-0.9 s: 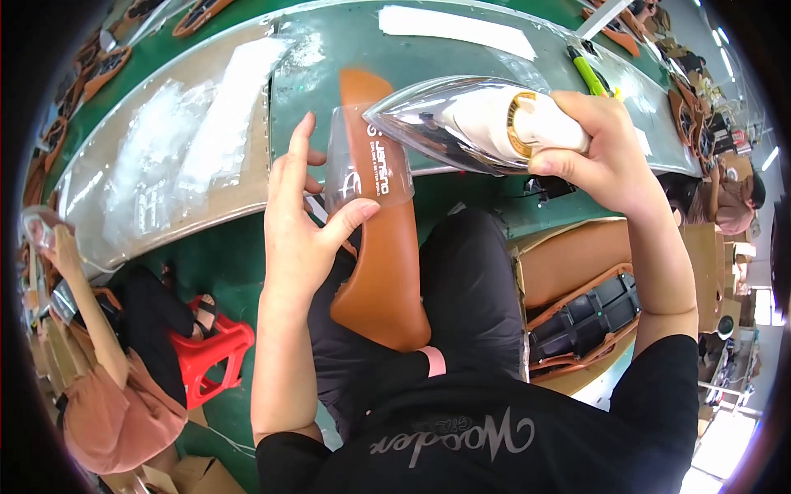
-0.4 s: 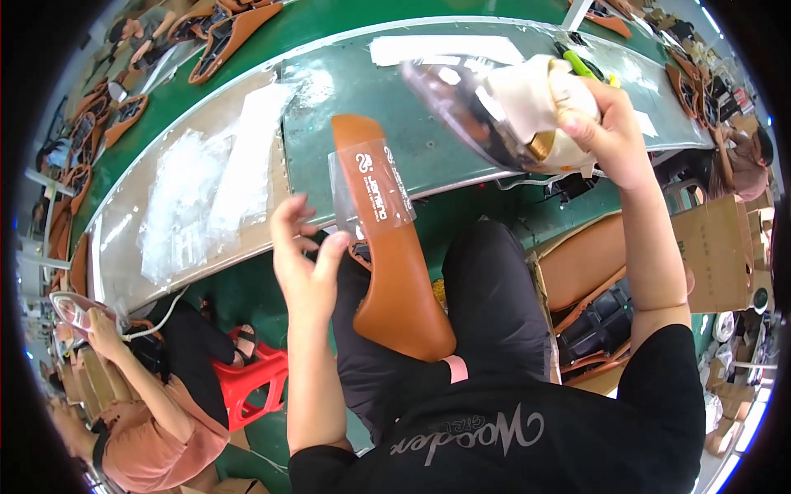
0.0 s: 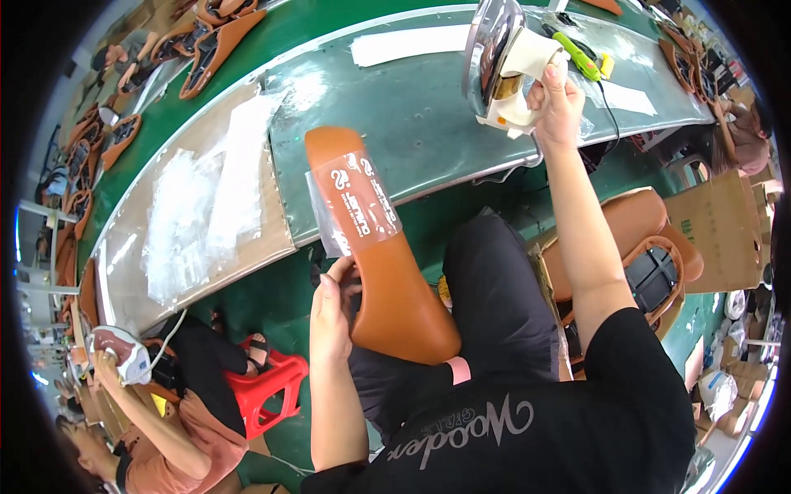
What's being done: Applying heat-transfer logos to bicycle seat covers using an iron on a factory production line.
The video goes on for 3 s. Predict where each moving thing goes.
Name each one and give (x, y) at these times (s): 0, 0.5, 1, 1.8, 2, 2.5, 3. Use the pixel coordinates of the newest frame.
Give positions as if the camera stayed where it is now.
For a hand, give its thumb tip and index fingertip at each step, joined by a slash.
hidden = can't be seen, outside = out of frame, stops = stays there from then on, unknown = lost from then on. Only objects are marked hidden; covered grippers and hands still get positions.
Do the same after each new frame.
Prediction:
white and chrome clothes iron: (509, 64) (502, 84) (501, 97) stops
brown leather bicycle seat: (381, 253) (374, 252) (374, 252) (374, 252) (374, 252) (387, 259) (344, 258)
clear logo transfer film: (353, 204) (312, 229) (302, 240) (307, 241) (303, 240) (294, 241) (417, 244)
left hand: (327, 272)/(357, 259) (234, 274)/(244, 226) (259, 316)/(259, 275) (249, 327)/(251, 304) (243, 328)/(246, 304) (351, 283)/(314, 211) (368, 245)/(336, 198)
right hand: (548, 66)/(535, 79) (540, 96)/(521, 92) (539, 158)/(541, 145) (451, 217)/(445, 221) (446, 217)/(440, 220) (442, 231)/(418, 204) (443, 184)/(417, 130)

